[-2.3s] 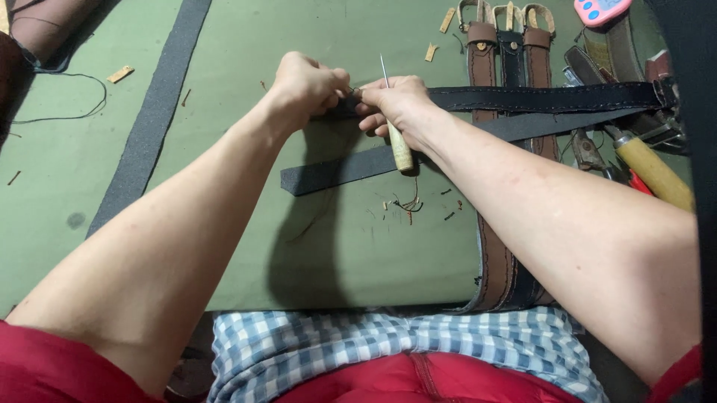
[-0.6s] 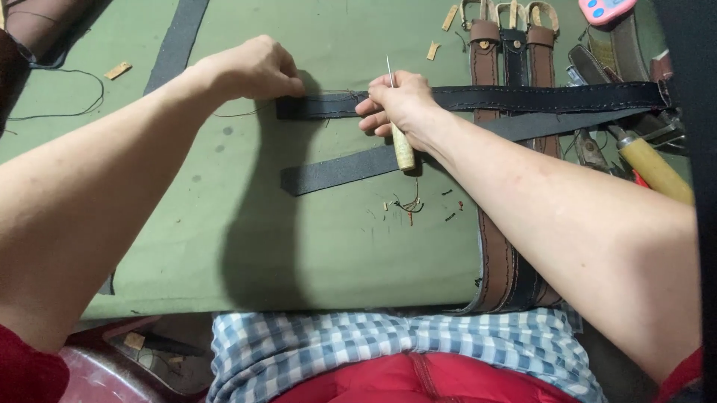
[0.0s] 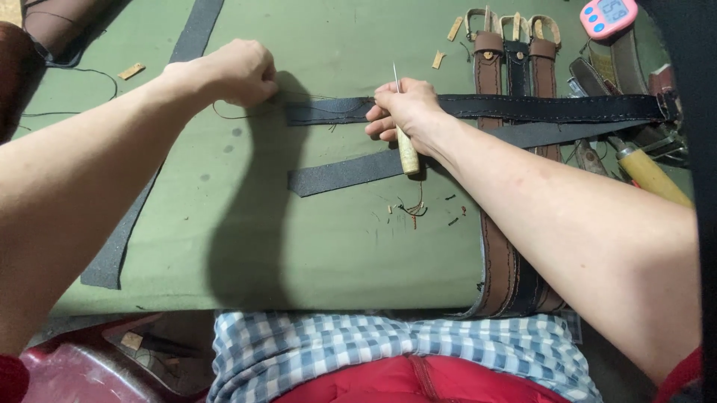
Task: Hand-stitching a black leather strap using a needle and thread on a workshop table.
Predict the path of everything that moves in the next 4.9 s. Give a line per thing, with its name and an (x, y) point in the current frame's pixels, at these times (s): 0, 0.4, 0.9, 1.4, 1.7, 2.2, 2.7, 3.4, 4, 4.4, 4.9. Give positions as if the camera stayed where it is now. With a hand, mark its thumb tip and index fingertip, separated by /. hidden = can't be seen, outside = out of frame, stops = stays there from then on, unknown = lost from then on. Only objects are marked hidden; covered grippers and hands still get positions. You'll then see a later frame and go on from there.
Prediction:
brown stitching thread: (294, 97) (280, 96) (243, 119) (336, 99) (320, 99) (286, 91) (284, 91) (241, 117) (293, 164) (280, 191) (280, 191)
left hand: (262, 82)/(257, 96) (224, 85)/(230, 94) (345, 100)/(342, 104) (328, 99)/(326, 98) (301, 97)/(314, 93) (253, 87)/(263, 79) (244, 83)/(246, 80) (342, 96)/(340, 98) (243, 210)/(248, 212) (325, 83)/(328, 80) (355, 99)/(349, 99)

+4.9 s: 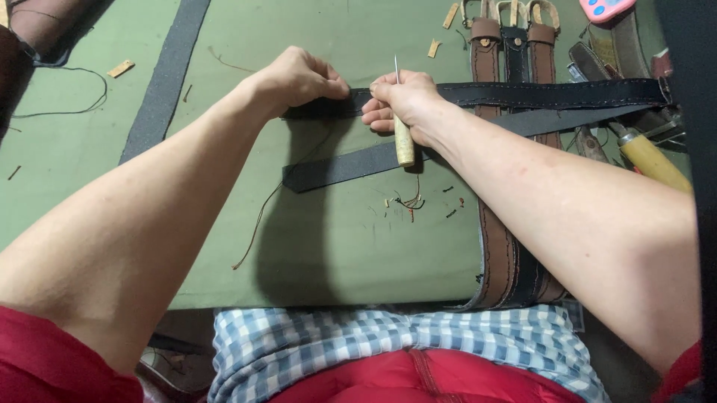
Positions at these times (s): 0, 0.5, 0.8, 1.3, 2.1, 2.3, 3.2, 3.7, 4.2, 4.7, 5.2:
wooden-handled awl: (402, 134) (412, 133) (394, 139) (392, 134) (388, 136) (386, 136) (387, 136) (391, 140) (387, 147) (376, 140) (371, 129)
left hand: (350, 94)/(343, 93) (356, 104)/(341, 97) (355, 105)/(342, 95) (356, 105)/(342, 96) (357, 108)/(342, 95) (355, 106)/(342, 96) (345, 98)/(344, 96) (342, 94)/(345, 92) (340, 96)/(341, 97) (348, 101)/(346, 96) (338, 98)/(339, 93)
right hand: (373, 87)/(373, 88) (385, 77)/(388, 81) (374, 100)/(374, 79) (366, 107)/(372, 78) (366, 116)/(369, 86) (364, 114)/(369, 87) (363, 111)/(364, 88) (360, 107)/(358, 90) (354, 100)/(355, 94) (342, 97)/(371, 82) (355, 123)/(361, 90)

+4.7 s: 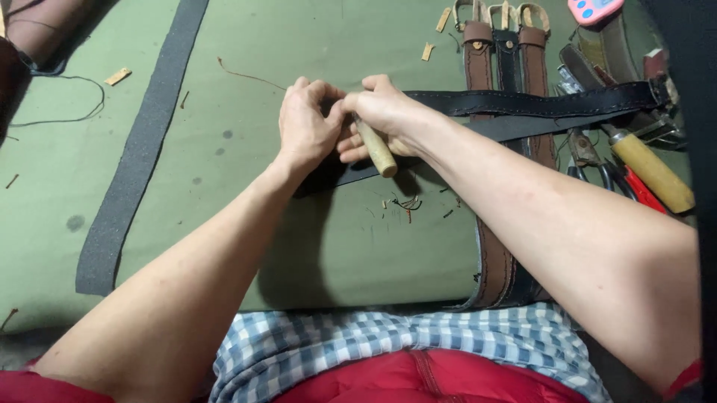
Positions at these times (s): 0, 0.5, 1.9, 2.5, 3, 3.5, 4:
wooden-handled awl: (372, 144) (366, 134) (357, 132) stops
brown stitching thread: (258, 78) (258, 78) (275, 190) (273, 192) (273, 192) (311, 94) (324, 95)
left hand: (344, 107)/(341, 102) (334, 104)/(334, 99) (327, 87)/(326, 84) (318, 87)/(319, 83) (317, 90)/(318, 89) (350, 85)/(351, 81) (312, 94)/(306, 93)
right hand: (338, 103)/(366, 88) (351, 128)/(356, 96) (361, 119)/(358, 92) stops

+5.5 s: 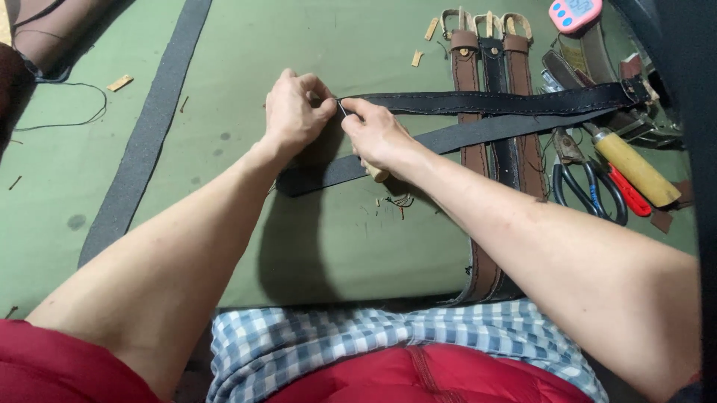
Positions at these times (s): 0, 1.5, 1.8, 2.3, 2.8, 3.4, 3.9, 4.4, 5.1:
wooden-handled awl: (367, 161) (350, 92) (355, 91) (374, 134) (371, 138) (374, 141) (377, 139) stops
brown stitching thread: (335, 102) (270, 193) (268, 196) (268, 195) (267, 195) (267, 196) (268, 194) (342, 101) (327, 77)
left hand: (331, 100)/(329, 100) (327, 96)/(325, 109) (330, 103)/(330, 109) (327, 97)/(328, 102) (326, 96)/(327, 102) (326, 94)/(327, 100) (324, 94)/(329, 96) (339, 107)/(339, 98) (318, 85)/(315, 91)
right hand: (354, 117)/(344, 100) (340, 105)/(343, 97) (345, 95)/(345, 100) (341, 108)/(351, 97) (345, 109)/(344, 108) (341, 109)/(347, 106) (349, 103)/(349, 100) stops

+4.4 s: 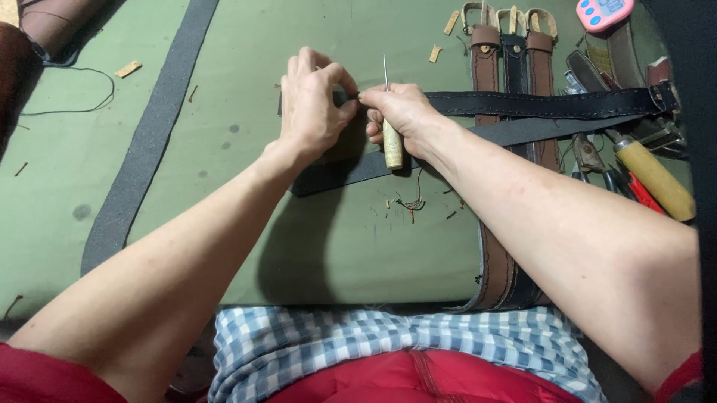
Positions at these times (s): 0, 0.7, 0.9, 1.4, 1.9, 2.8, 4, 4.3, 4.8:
brown stitching thread: (355, 98) (340, 73) (338, 72) (345, 76) (349, 81) (348, 79) (348, 78) (350, 78) (314, 153)
left hand: (352, 104)/(352, 95) (330, 81)/(327, 86) (313, 82)/(315, 72) (348, 81)/(340, 90) (337, 76)/(342, 93) (346, 113)/(361, 101) (351, 107)/(352, 109) (354, 100)/(347, 100) (348, 94)/(341, 104)
right hand: (362, 97)/(365, 98) (362, 102)/(359, 93) (366, 105)/(365, 96) (365, 104)/(366, 97) (354, 98)/(362, 103) (362, 95)/(363, 101) (356, 99)/(369, 104) (356, 100)/(368, 102) (346, 98)/(365, 105)

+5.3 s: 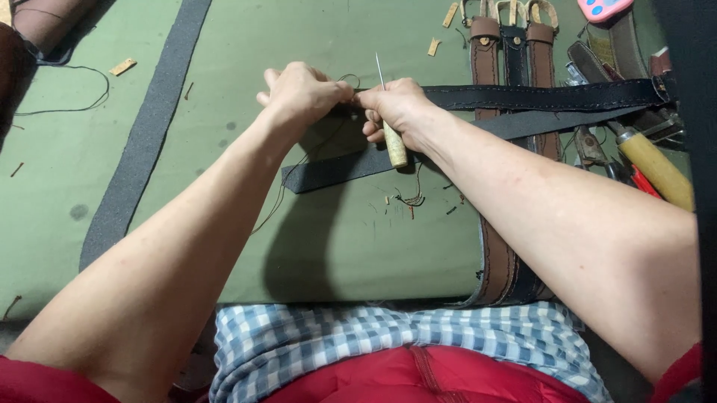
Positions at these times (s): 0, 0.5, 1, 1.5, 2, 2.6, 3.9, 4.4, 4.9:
wooden-handled awl: (392, 135) (393, 136) (390, 132) (391, 133) (390, 133) (390, 131) (389, 130) (512, 112) (551, 96)
black stitched leather strap: (479, 97) (478, 98) (476, 95) (477, 95) (471, 94) (476, 94) (480, 93) (461, 98) (491, 100)
brown stitching thread: (310, 150) (316, 74) (249, 124) (297, 83) (269, 74) (234, 71) stops
left hand: (349, 92)/(343, 101) (277, 51)/(276, 61) (112, 124)/(89, 143) (287, 82)/(287, 76) (200, 54)/(202, 55) (334, 88)/(327, 87) (343, 87)/(347, 91) (349, 94)/(345, 94) (356, 109)/(351, 104)
right hand: (351, 100)/(361, 101) (353, 100)/(355, 104) (375, 93)/(369, 82) (374, 97)/(369, 85) (373, 97)/(366, 85) (372, 94)/(368, 86) (375, 92)/(370, 86) (475, 64)/(474, 66) (525, 98)/(526, 86)

